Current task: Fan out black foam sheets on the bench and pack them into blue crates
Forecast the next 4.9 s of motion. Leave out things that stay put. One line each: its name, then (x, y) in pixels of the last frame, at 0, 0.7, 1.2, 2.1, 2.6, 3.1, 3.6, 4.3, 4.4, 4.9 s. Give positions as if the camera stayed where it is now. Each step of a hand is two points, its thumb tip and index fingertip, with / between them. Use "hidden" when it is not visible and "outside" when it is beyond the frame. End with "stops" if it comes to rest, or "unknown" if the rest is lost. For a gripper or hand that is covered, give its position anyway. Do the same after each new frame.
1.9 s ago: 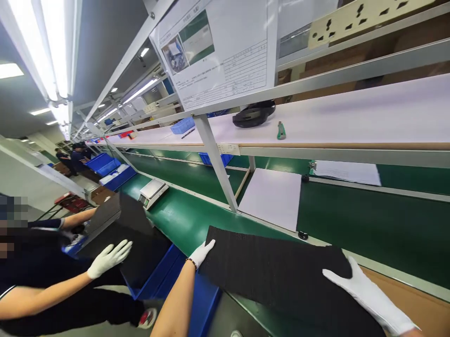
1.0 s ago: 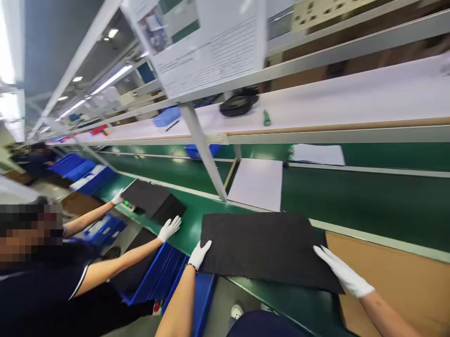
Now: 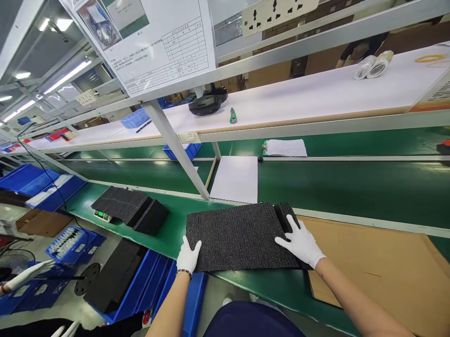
large stack of black foam sheets: (243, 238) (241, 237) (245, 237) (245, 238) (248, 238) (248, 238) (251, 237) stops
right hand: (274, 237)/(282, 243) (281, 242)/(276, 228) (265, 248)/(270, 236) (252, 249)/(256, 235) (254, 245)/(250, 235) (241, 250)/(249, 237) (231, 249)/(238, 242) (236, 249)/(244, 234) (237, 248)/(241, 231) (215, 252)/(226, 241)

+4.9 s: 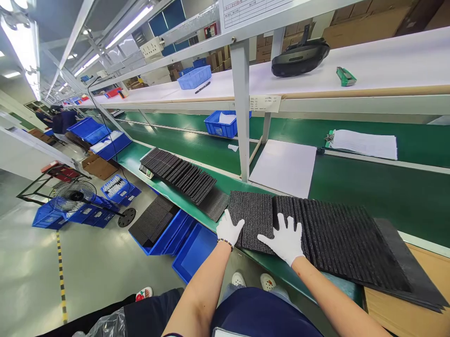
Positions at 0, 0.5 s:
right hand: (259, 234)/(269, 227) (270, 235)/(270, 222)

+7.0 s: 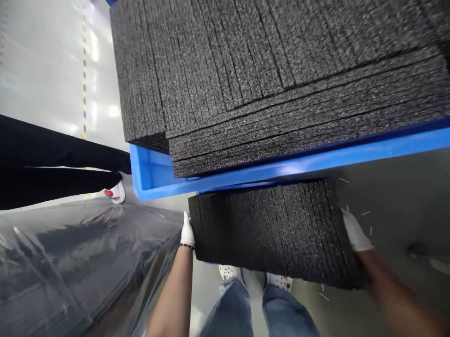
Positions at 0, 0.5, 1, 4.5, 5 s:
large stack of black foam sheets: (269, 230) (266, 228) (249, 219) stops
small stack of black foam sheets: hidden (335, 235) (377, 242) hidden hidden
right hand: (335, 199)/(318, 206) (320, 220)/(317, 208) (392, 231)/(400, 240) unknown

